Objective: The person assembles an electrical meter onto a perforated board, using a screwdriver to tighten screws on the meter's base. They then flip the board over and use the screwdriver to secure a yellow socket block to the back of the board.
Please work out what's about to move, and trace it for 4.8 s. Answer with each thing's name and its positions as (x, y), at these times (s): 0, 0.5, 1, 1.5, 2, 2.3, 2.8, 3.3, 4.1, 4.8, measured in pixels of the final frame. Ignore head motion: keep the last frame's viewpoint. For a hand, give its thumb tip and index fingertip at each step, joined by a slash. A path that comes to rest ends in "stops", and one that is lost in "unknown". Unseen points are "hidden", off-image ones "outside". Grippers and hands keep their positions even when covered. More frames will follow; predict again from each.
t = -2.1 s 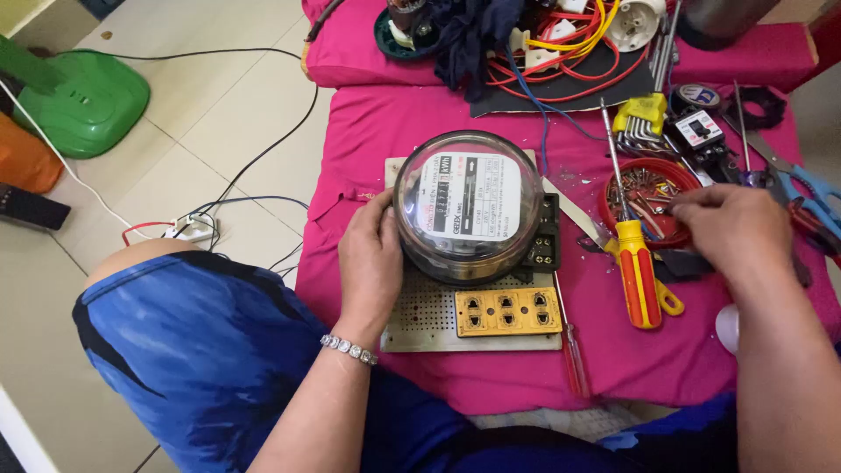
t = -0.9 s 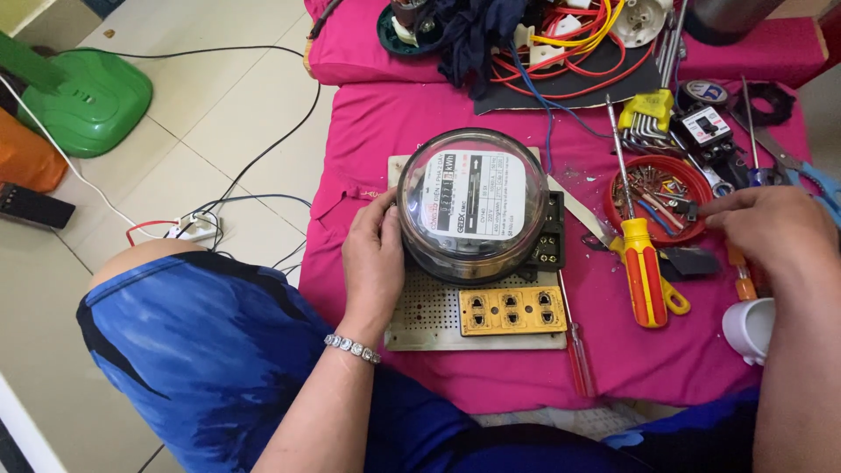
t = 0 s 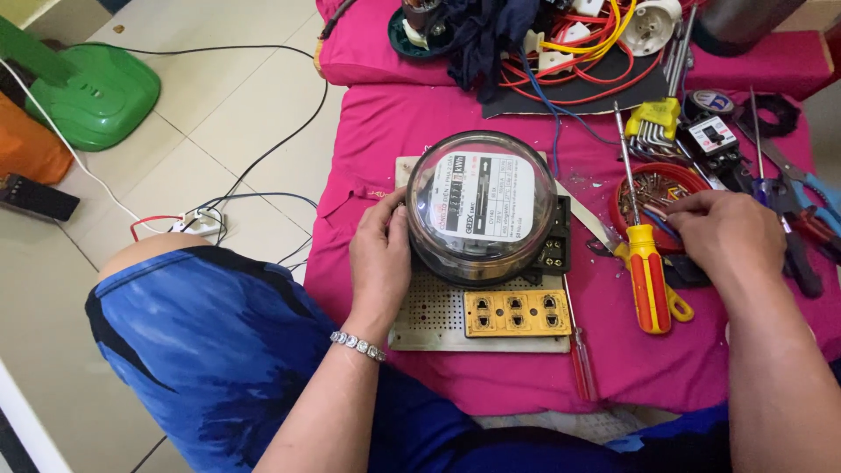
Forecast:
small metal screw: hidden hidden hidden hidden (658, 149) (593, 184) (583, 192) (559, 195) hidden hidden
left hand: (401, 214)/(402, 194) (402, 212)/(406, 189) (422, 207)/(406, 165) (434, 211)/(413, 167) (434, 209)/(415, 168) (432, 207)/(412, 165) (359, 198)/(386, 198) (385, 199)/(400, 218) (386, 199)/(399, 223) (385, 202)/(406, 199)
right hand: (680, 218)/(680, 215) (676, 208)/(687, 212) (668, 208)/(678, 204) (694, 202)/(704, 209) (674, 159)/(671, 148) (611, 179)/(599, 169) (602, 186)/(600, 175) (573, 206)/(568, 188) (566, 222)/(565, 211) (563, 226)/(558, 215)

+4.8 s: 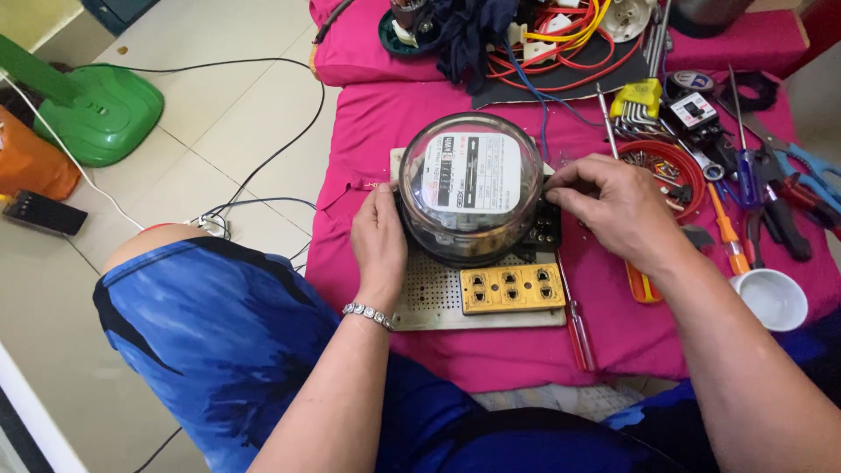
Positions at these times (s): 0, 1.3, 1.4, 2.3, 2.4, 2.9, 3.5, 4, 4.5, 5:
right hand: (557, 201)/(551, 191) (545, 207)/(544, 190) (549, 213)/(544, 181) (547, 205)/(543, 185) (548, 207)/(545, 190) (539, 210)/(543, 187) (542, 209)/(546, 183) (539, 209)/(544, 187) (543, 203)/(546, 189) (550, 200)/(550, 179)

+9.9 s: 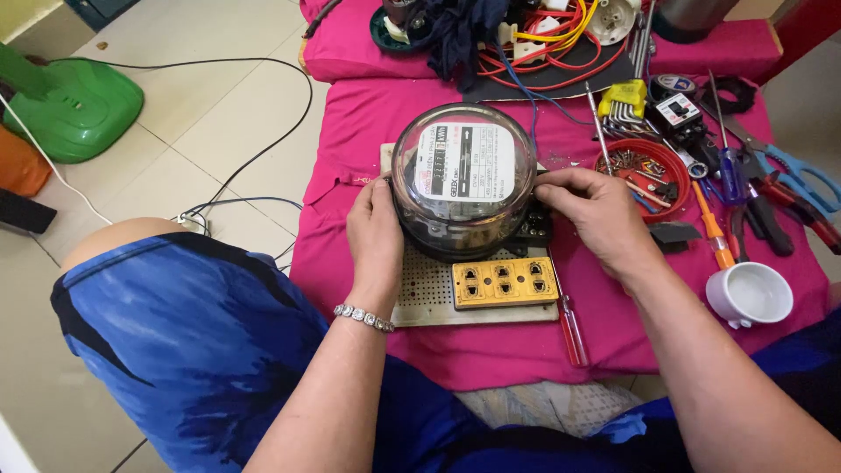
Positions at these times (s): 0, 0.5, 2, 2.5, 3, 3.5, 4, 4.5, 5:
electric meter with clear dome: (464, 180) (463, 178) (460, 181) (457, 184) (461, 183) (469, 174) (440, 122) (466, 102) (475, 120)
left hand: (382, 181)/(390, 174) (383, 180)/(392, 174) (386, 179)/(389, 176) (385, 180)/(385, 185) (383, 176)/(396, 206) (455, 172)/(388, 182) (431, 148)/(349, 86) (490, 176)/(413, 54) (488, 204)/(448, 64)
right hand: (539, 193)/(536, 182) (535, 195)/(536, 187) (532, 196)/(529, 184) (530, 200)/(530, 182) (462, 123)/(490, 137) (481, 136)/(507, 152) (495, 124)/(486, 95) (555, 121)/(480, 130) (548, 135)/(502, 140)

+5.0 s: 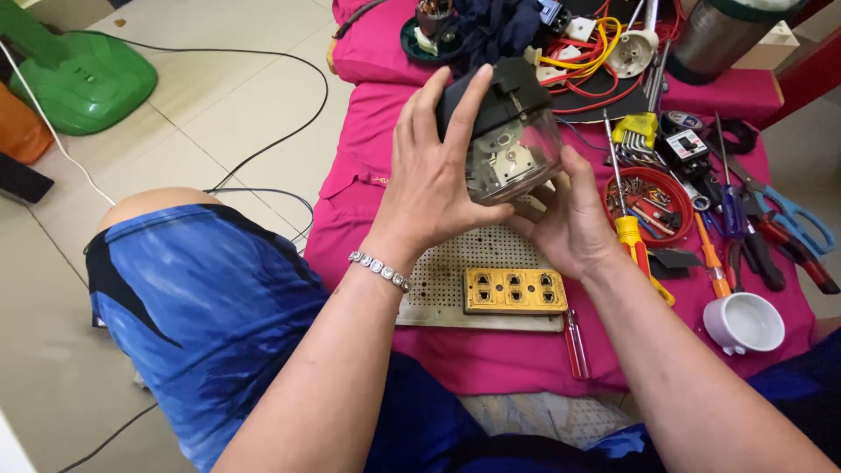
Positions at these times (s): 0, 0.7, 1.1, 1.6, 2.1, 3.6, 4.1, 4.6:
electric meter with clear dome: (499, 131) (508, 121) (508, 118) (507, 115) (507, 114) (513, 120) (514, 111) (517, 107)
large yellow and red screwdriver: (629, 235) (630, 229) (601, 268) (586, 287) (595, 287) (593, 272) stops
left hand: (501, 213)/(484, 75) (476, 190)/(500, 56) (484, 185)/(503, 56) (486, 186)/(495, 48) (489, 184)/(499, 50) (485, 187)/(502, 56) (484, 184)/(503, 52) (486, 183)/(507, 47)
right hand: (569, 152)/(519, 153) (612, 245)/(645, 228) (586, 292)/(606, 265) (581, 310)/(578, 297) (583, 311)/(585, 294) (580, 293)/(573, 275) (588, 298)/(591, 276) (583, 290)/(581, 270)

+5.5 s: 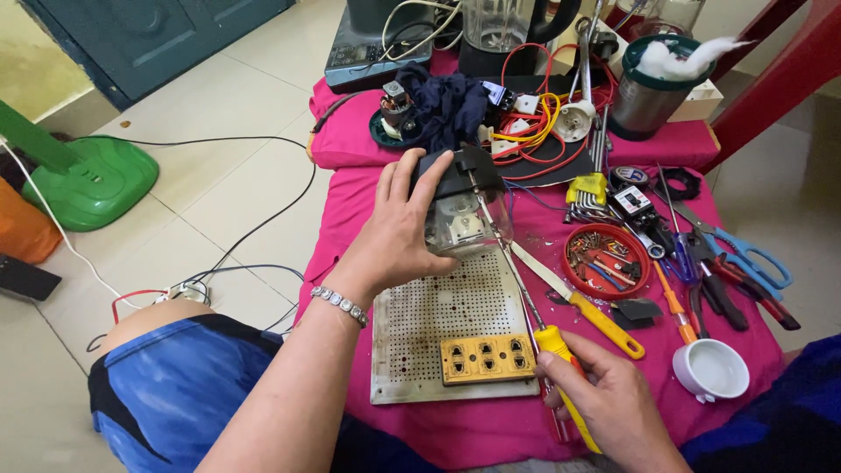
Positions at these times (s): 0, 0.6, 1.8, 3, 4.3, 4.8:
left hand: (447, 268)/(448, 156) (447, 263)/(451, 152) (469, 251)/(451, 142) stops
right hand: (548, 364)/(537, 347) (576, 354)/(527, 360) (584, 345)/(526, 351) (569, 353)/(553, 358) (549, 346)/(548, 323) (545, 308)/(518, 315)

